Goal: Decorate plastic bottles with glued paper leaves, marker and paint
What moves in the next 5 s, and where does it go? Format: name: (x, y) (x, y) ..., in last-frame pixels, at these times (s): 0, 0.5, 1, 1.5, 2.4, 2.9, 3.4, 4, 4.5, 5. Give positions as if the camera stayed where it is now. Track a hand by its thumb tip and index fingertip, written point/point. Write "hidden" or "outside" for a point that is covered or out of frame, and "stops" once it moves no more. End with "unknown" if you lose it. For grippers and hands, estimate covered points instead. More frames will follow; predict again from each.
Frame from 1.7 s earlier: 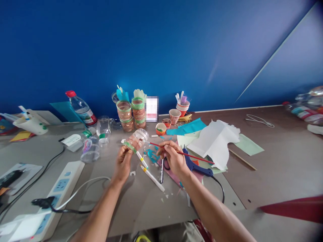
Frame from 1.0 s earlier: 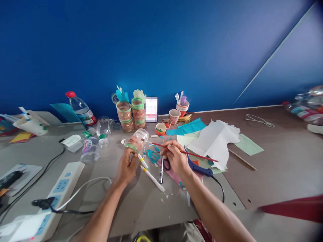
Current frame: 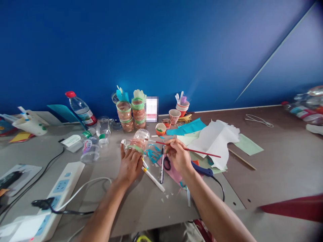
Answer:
long red paintbrush: (185, 149) (184, 149) (181, 149) (181, 151) (177, 155) (178, 154) (177, 155) stops
right hand: (170, 144)/(166, 145) (170, 144)/(166, 145) (167, 145)/(164, 146) (166, 145)/(162, 147) (161, 150)/(158, 151) stops

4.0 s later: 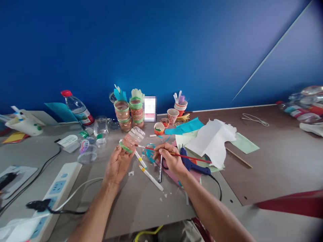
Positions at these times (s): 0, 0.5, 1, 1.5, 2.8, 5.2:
long red paintbrush: (175, 154) (176, 154) (174, 154) (176, 153) (186, 135) (180, 113)
right hand: (158, 150)/(155, 152) (159, 150)/(156, 152) (159, 150)/(156, 151) (161, 149)/(157, 152) (173, 130)/(172, 127) (166, 116)/(167, 121)

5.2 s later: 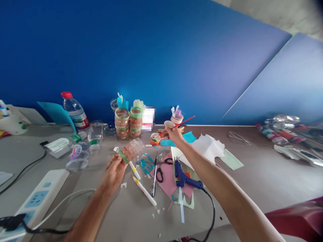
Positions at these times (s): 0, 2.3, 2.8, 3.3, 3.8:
right hand: (164, 128)/(164, 132) (164, 128)/(164, 136) (165, 128)/(166, 137) (166, 130)/(166, 139) (168, 131)/(169, 140)

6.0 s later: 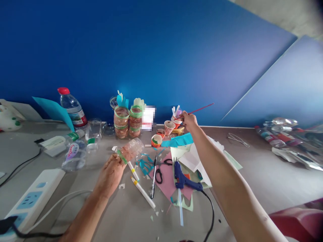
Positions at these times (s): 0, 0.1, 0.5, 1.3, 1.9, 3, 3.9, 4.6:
long red paintbrush: (192, 114) (193, 114) (200, 117) (179, 119) (179, 118) (185, 123) (185, 158) (179, 171)

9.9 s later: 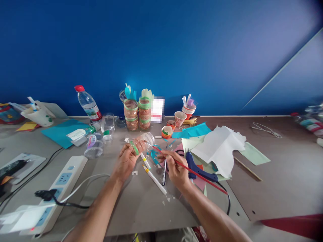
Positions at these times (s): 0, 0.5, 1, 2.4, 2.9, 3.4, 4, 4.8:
long red paintbrush: (184, 167) (184, 166) (181, 167) (185, 168) (188, 165) (191, 164) (199, 162) (199, 158)
left hand: (134, 146)/(131, 149) (136, 148)/(134, 151) (131, 145)/(128, 147) (135, 148)/(135, 149) (140, 152)/(139, 156) (143, 156)/(143, 159) (144, 158)/(147, 162) (146, 160)/(147, 163)
right hand: (169, 156)/(160, 154) (168, 155)/(160, 153) (165, 157)/(158, 155) (169, 156)/(162, 155) (172, 154)/(164, 154) (175, 152)/(167, 153) (181, 150)/(172, 153) (185, 143)/(177, 140)

